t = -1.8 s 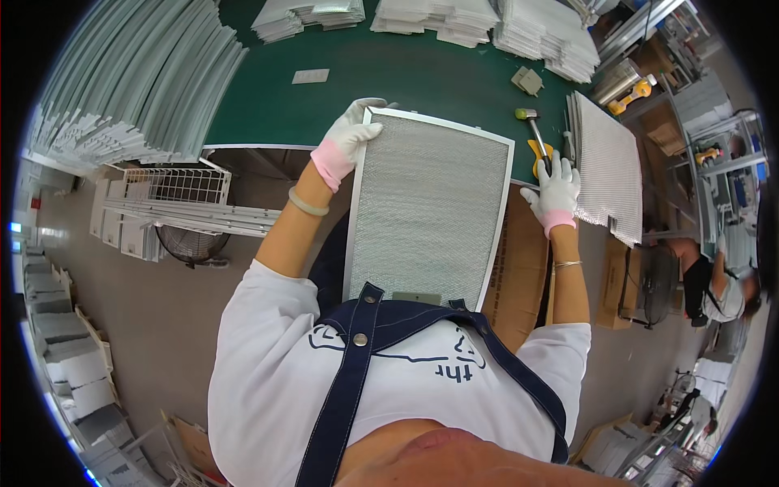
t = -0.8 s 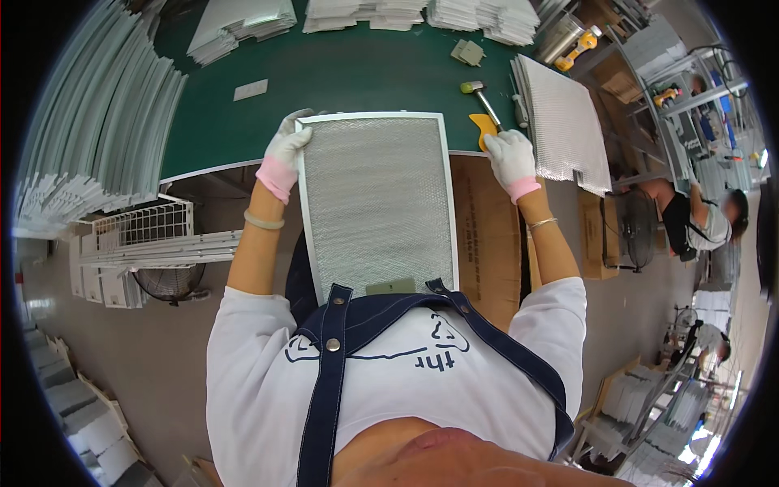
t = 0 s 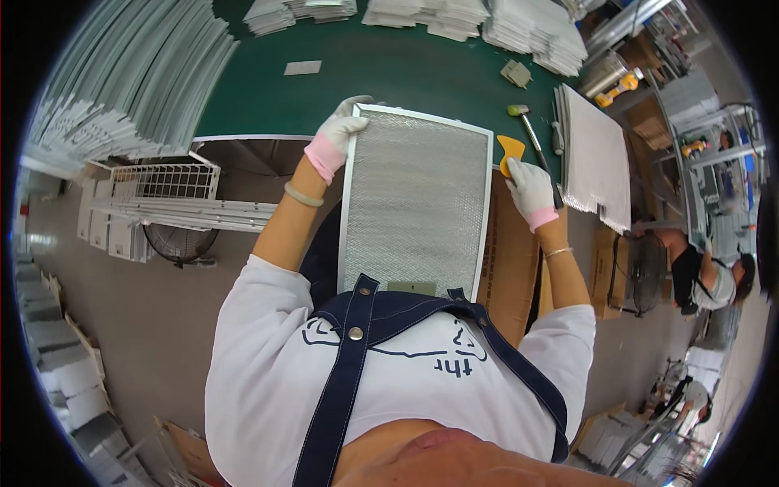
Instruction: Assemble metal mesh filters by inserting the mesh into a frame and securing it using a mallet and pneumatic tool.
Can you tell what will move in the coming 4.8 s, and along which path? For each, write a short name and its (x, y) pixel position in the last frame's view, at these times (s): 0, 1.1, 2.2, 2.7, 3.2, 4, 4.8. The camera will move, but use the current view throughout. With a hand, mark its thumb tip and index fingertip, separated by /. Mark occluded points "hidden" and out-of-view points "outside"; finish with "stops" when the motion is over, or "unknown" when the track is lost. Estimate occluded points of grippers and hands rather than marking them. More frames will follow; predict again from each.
aluminium-framed mesh filter: (416, 201) (371, 64) (376, 55) (374, 51) (370, 49) (375, 48) (375, 43)
mallet with yellow-green tip: (536, 144) (536, 144) (522, 134) (517, 116) (569, 80) (571, 81) (533, 130)
left hand: (368, 117)/(373, 100) (492, 104)/(482, 46) (493, 87)/(473, 52) (494, 79)/(480, 52) (493, 79)/(485, 57) (491, 74)/(487, 60) (498, 67)/(487, 46)
right hand: (508, 180)/(510, 160) (462, 113)/(473, 113) (538, 129)/(507, 126) (534, 116)/(499, 118) (565, 76)/(567, 87) (566, 81)/(565, 90) (580, 64)/(590, 56)

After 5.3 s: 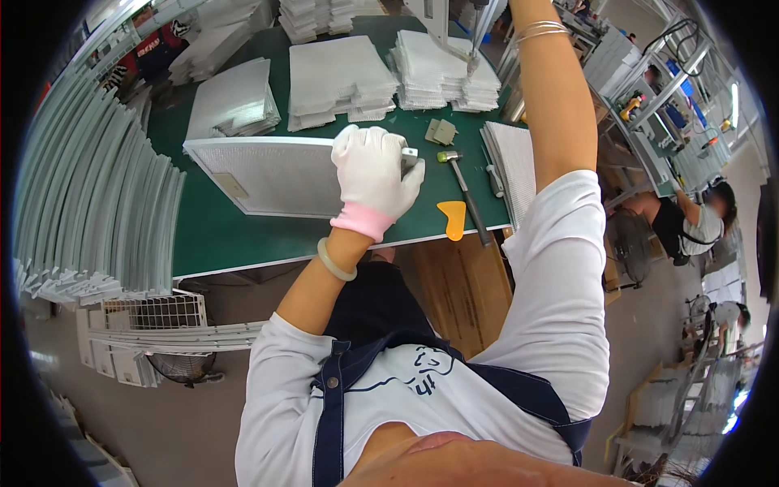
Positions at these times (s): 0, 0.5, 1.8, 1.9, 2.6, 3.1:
pneumatic screwdriver with grey feeder: (446, 22) (384, 52) (388, 57) (388, 56) (394, 58) (395, 55)
left hand: (416, 160)/(401, 154) (415, 144)/(400, 138) (412, 147)/(406, 137) stops

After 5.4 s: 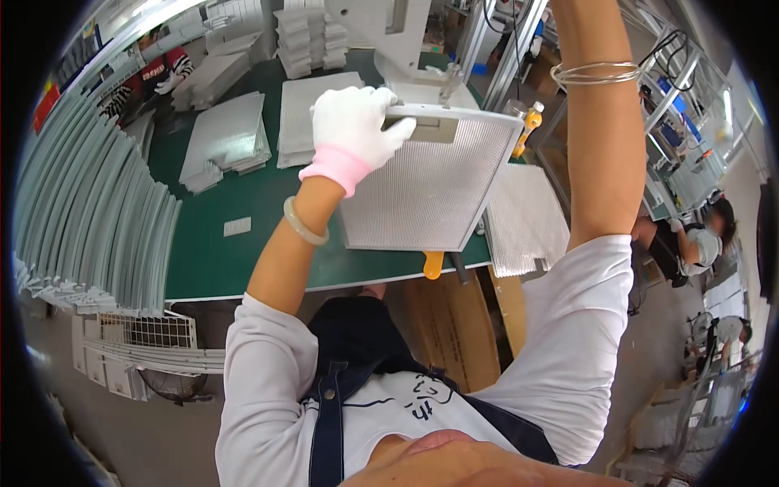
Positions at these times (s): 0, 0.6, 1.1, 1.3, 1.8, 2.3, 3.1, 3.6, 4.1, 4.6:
aluminium-framed mesh filter: (420, 183) (424, 179) (430, 178) (426, 179) (426, 179) (427, 179) (426, 172) (294, 105) hidden hidden
pneumatic screwdriver with grey feeder: hidden (396, 21) (412, 19) (412, 22) (417, 25) (422, 29) (471, 20) outside stops
left hand: (405, 121)/(387, 107) (413, 115)/(396, 102) (428, 117)/(392, 98) (428, 119)/(388, 103) (432, 120)/(391, 105) (433, 121)/(390, 110) (428, 112)/(414, 97) (162, 128)/(159, 116) unknown

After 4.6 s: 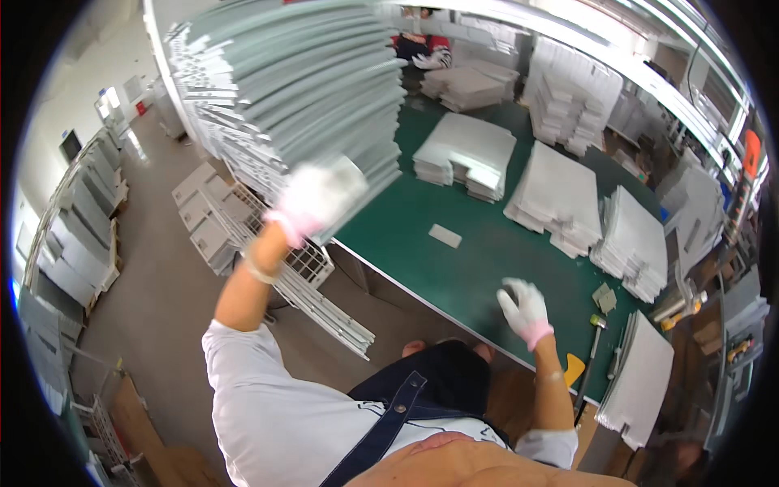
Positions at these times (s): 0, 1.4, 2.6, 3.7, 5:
notched metal mesh sheet: (467, 146) (463, 146) (472, 133) (469, 128) (513, 293)
left hand: (337, 182)/(338, 169) (425, 146)/(414, 146) (423, 110)/(428, 109) (462, 100)/(458, 91) (468, 264)/(462, 241)
right hand: (498, 294)/(503, 282) (469, 183)/(479, 172) (482, 179)/(486, 172) (495, 181)/(498, 167) (572, 325)/(586, 316)

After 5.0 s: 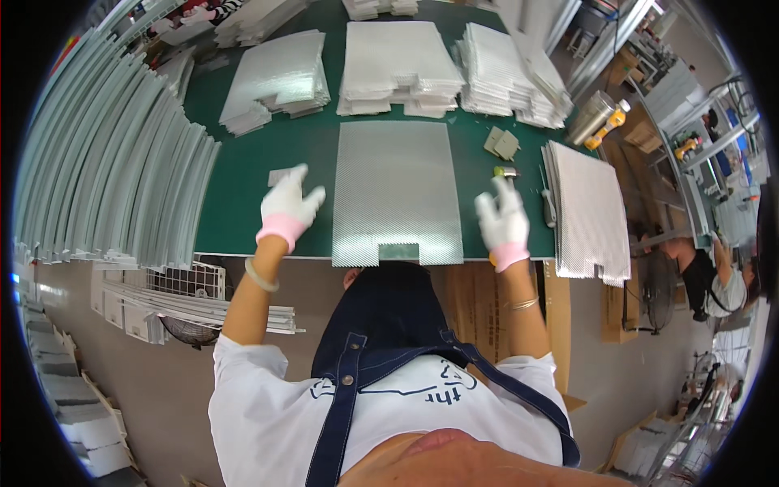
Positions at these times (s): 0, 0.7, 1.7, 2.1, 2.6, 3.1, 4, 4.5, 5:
notched metal mesh sheet: (397, 57) (394, 55) (398, 32) (403, 41) (403, 31) (393, 40) (394, 188) (397, 198) (398, 195)
left hand: (326, 190)/(310, 169) (369, 74)/(348, 65) (348, 61)/(343, 50) (360, 57)/(342, 53) (362, 61)/(339, 46) (343, 41)/(337, 28) (339, 221)/(322, 193) (345, 227)/(327, 202) (345, 226)/(328, 202)
right hand: (480, 195)/(493, 177) (425, 77)/(444, 76) (444, 58)/(467, 45) (447, 44)/(456, 36) (450, 47)/(460, 41) (458, 34)/(481, 23) (460, 209)/(465, 212) (461, 216)/(465, 217) (457, 215)/(463, 216)

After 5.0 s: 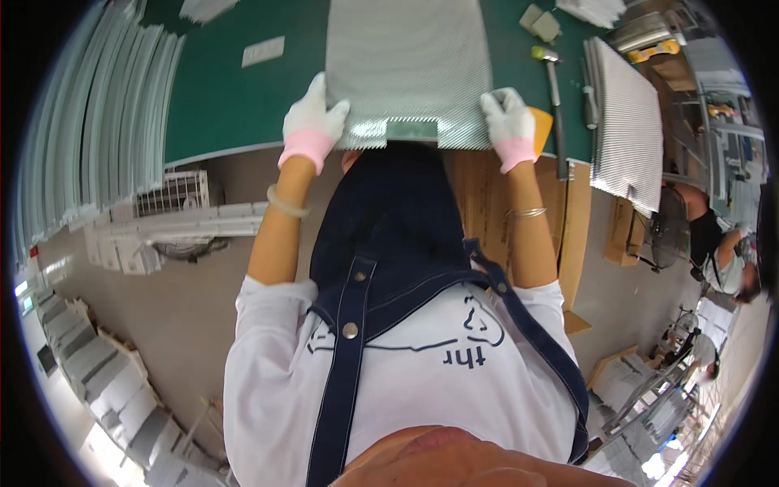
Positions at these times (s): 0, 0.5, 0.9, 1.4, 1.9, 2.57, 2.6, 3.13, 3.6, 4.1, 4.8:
notched coarse metal mesh sheet: outside outside outside outside outside (419, 40) (417, 46) (408, 70) (409, 75) (406, 75) (407, 60)
left hand: (342, 103)/(320, 77) (343, 110)/(317, 76) (331, 105)/(332, 82) (343, 104)/(329, 95) (343, 108)/(329, 95) (306, 61)/(309, 53) (316, 70)/(312, 55) (338, 104)/(319, 78) (337, 105)/(316, 80) (341, 107)/(317, 81) (341, 115)/(341, 90)
right hand: (482, 95)/(488, 98) (476, 102)/(490, 104) (506, 85)/(526, 80) outside outside (527, 65)/(519, 53) (524, 75)/(517, 63) (486, 99)/(494, 82) (483, 102)/(490, 86) (478, 104)/(488, 88) (473, 113)/(490, 100)

